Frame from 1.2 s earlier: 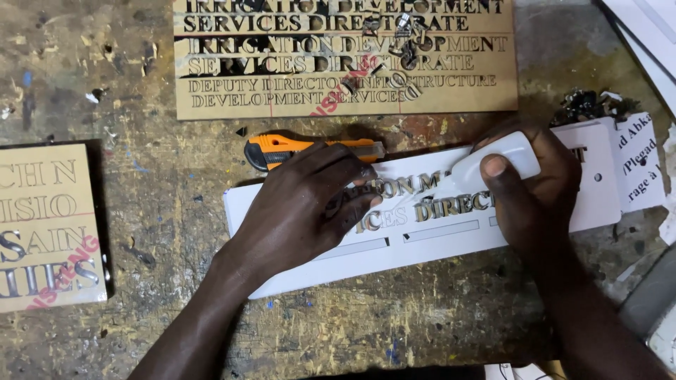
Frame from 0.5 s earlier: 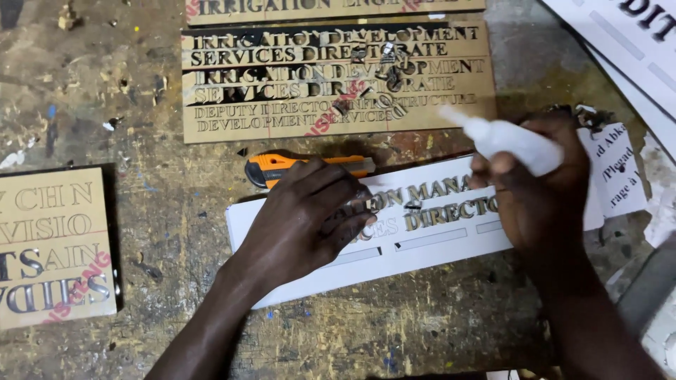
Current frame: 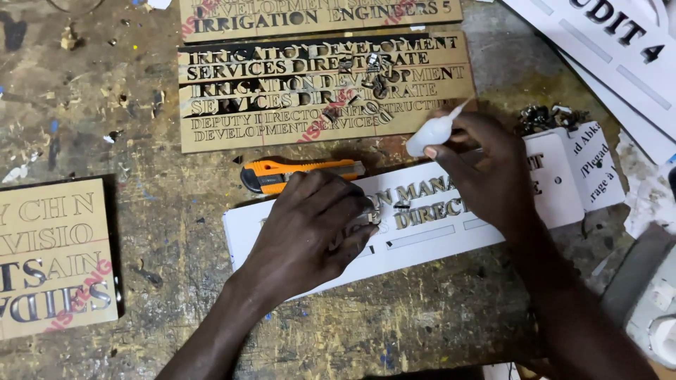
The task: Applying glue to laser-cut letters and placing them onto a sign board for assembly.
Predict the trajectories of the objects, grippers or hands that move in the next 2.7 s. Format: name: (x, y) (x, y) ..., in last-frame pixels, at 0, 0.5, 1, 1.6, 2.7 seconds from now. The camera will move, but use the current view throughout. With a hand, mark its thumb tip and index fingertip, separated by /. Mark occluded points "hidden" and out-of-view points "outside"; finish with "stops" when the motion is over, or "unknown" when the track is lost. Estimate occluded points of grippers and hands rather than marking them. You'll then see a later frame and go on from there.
left hand: (373, 231)/(362, 216) (378, 230)/(368, 210) (381, 238)/(370, 212) (356, 207)/(343, 207) (356, 218)/(357, 210)
right hand: (430, 150)/(431, 125) (395, 225)/(399, 201) (385, 229)/(385, 212) (379, 227)/(383, 211) (377, 231)/(375, 216)

